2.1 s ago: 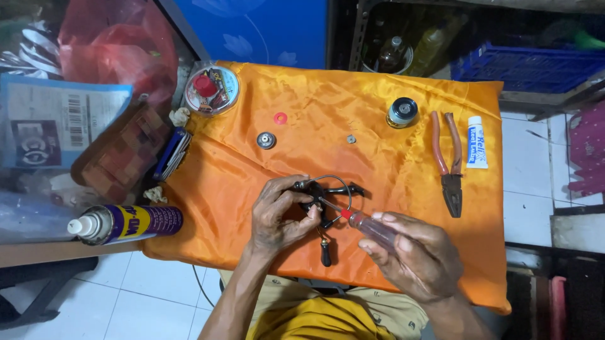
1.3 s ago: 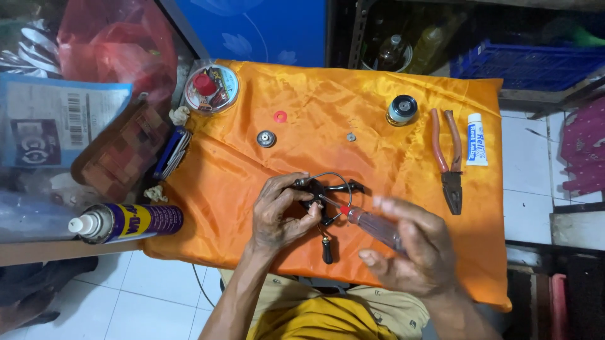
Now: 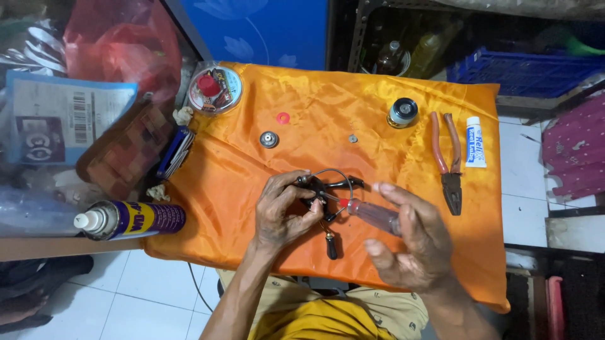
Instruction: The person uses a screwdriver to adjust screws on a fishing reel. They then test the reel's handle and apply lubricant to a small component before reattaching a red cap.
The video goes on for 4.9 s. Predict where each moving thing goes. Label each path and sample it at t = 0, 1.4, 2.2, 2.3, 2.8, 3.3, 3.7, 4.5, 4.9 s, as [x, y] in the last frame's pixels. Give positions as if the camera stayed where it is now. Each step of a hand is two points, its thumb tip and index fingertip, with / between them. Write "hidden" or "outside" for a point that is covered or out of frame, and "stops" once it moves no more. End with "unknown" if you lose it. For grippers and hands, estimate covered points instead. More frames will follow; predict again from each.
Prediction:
screwdriver with clear handle and red collar: [364, 210] [365, 226] [384, 250] [385, 250] [381, 252] [381, 255] [381, 248] [386, 249] [390, 250]
left hand: [316, 198]/[311, 196] [303, 212]/[273, 188] [315, 226]/[314, 217] [316, 228]/[314, 218] [313, 227]/[312, 220] [311, 229]/[308, 225] [313, 233]/[311, 228] [314, 238]/[314, 233] [319, 237]/[315, 230]
right hand: [376, 243]/[404, 213] [369, 238]/[426, 235] [391, 262]/[463, 267] [393, 261]/[463, 269] [388, 264]/[458, 271] [393, 269]/[462, 271] [391, 258]/[471, 249] [396, 262]/[477, 249] [400, 261]/[486, 251]

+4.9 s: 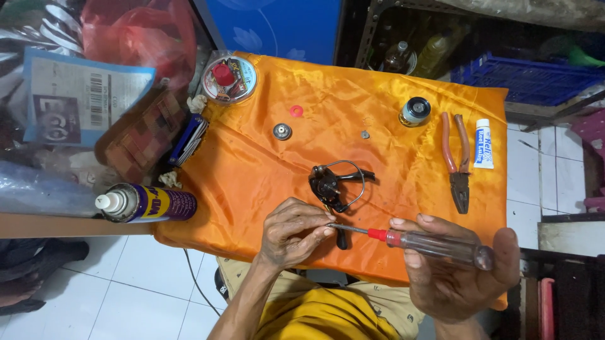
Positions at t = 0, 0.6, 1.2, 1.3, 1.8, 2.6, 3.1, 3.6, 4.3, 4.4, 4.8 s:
screwdriver with clear handle and red collar: [407, 241] [407, 240] [400, 236] [394, 226] [374, 213] [366, 205] [366, 207] stops
left hand: [334, 228]/[331, 221] [334, 226]/[335, 220] [336, 230]/[332, 204] [333, 230]/[319, 186] [343, 223]/[314, 148] [341, 207]/[320, 150] stops
right hand: [415, 252]/[506, 243] [413, 254]/[506, 244] [400, 249]/[497, 243] [394, 235]/[483, 241] [374, 223]/[433, 228] [368, 222]/[416, 212] [394, 232]/[425, 210] [376, 230]/[402, 222] [376, 247]/[412, 214] [384, 236]/[402, 201] [383, 230]/[408, 217]

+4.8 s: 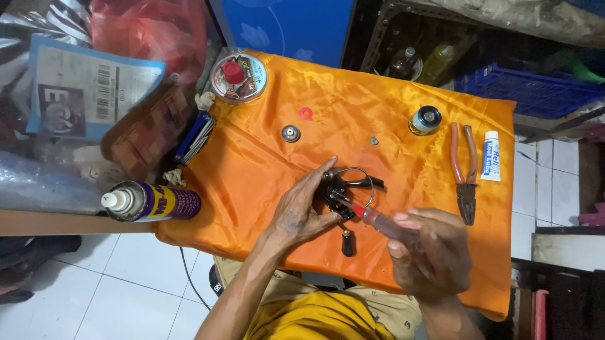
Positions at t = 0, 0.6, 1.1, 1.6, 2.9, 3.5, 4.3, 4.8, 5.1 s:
screwdriver with clear handle and red collar: [381, 222] [381, 220] [378, 226] [375, 225] [397, 225] [400, 218] [388, 224] [389, 220] [396, 216]
left hand: [349, 215]/[335, 159] [349, 213]/[334, 160] [347, 212]/[333, 160] [345, 211]/[334, 161] [353, 210]/[341, 171] stops
right hand: [399, 243]/[428, 232] [411, 253]/[436, 232] [389, 244]/[408, 240] [380, 264]/[404, 215] [401, 242]/[450, 237] [408, 232]/[470, 235] [385, 236]/[432, 251] [411, 253]/[430, 229] [402, 254]/[449, 229]

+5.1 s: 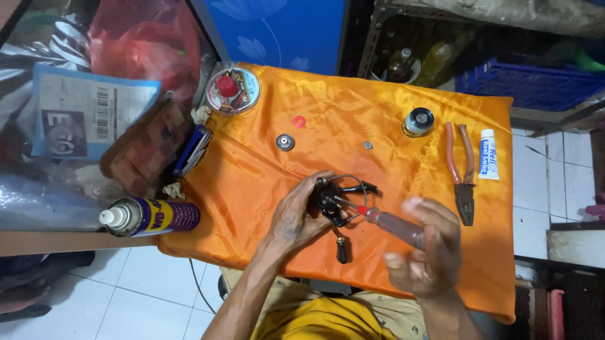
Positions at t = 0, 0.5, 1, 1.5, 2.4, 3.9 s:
screwdriver with clear handle and red collar: [383, 219] [382, 219] [376, 223] [386, 227] [372, 228] [379, 226]
right hand: [393, 257]/[433, 230] [406, 244]/[419, 227] [394, 246]/[412, 236] [386, 243]/[398, 216] [368, 241]/[391, 226] [393, 231]/[372, 224]

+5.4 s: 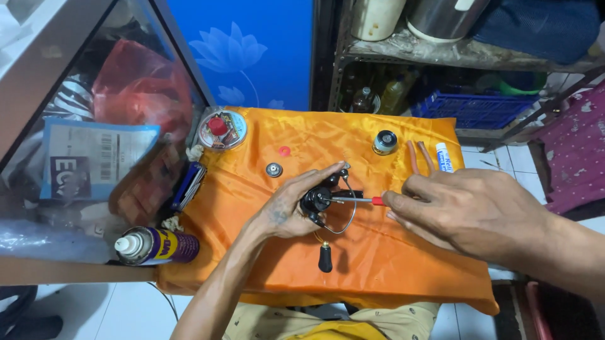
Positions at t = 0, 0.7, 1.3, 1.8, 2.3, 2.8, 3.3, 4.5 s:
screwdriver with clear handle and red collar: [397, 202] [393, 209] [386, 215] [385, 224] [392, 226] [396, 208] [388, 214] [388, 214]
black spinning fishing reel: [321, 198] [321, 202] [319, 205] [319, 213] [324, 213] stops
left hand: [320, 215]/[342, 164] [340, 216]/[347, 168] [335, 216]/[343, 178] [334, 221]/[343, 189] [339, 217]/[346, 188] [336, 218]/[342, 186] [334, 220]/[346, 187] [330, 222]/[348, 188]
right hand: [396, 217]/[391, 197] [390, 222]/[390, 206] [389, 220]/[380, 218] [390, 225]/[378, 226] [394, 241]/[388, 225] [400, 222]/[394, 205] [389, 227]/[385, 212] [392, 214]/[384, 213]

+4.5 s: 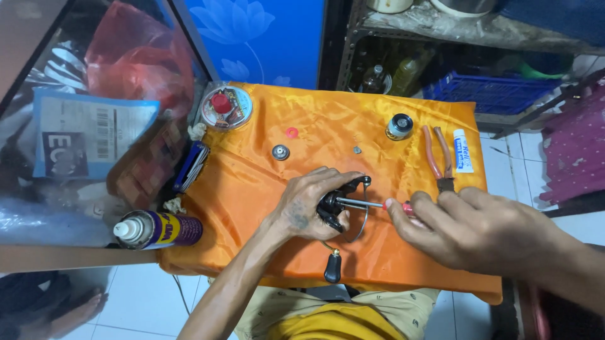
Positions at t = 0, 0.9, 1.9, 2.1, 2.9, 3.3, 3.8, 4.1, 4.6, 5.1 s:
screwdriver with clear handle and red collar: [406, 208] [408, 201] [409, 209] [409, 209] [407, 213] [411, 214] [410, 170] [284, 189] [208, 182] [208, 182]
black spinning fishing reel: [335, 203] [331, 193] [335, 196] [335, 196] [335, 199] [337, 199] [265, 204] [272, 257] [277, 265] [323, 167]
left hand: [340, 212]/[361, 177] [342, 202]/[356, 167] [349, 201]/[360, 168] [349, 200]/[358, 168] [347, 202]/[355, 167] [348, 200]/[359, 166] [280, 203]/[268, 166] [288, 266]/[290, 218] [294, 276]/[296, 222] [354, 183]/[320, 124]
right hand: [410, 209]/[402, 207] [411, 220]/[406, 198] [427, 212]/[405, 207] [422, 211]/[403, 207] [414, 214]/[405, 208] [405, 229]/[405, 213] [415, 185]/[400, 165] [279, 200]/[280, 184] [212, 184]/[222, 166] [360, 153]/[350, 151]

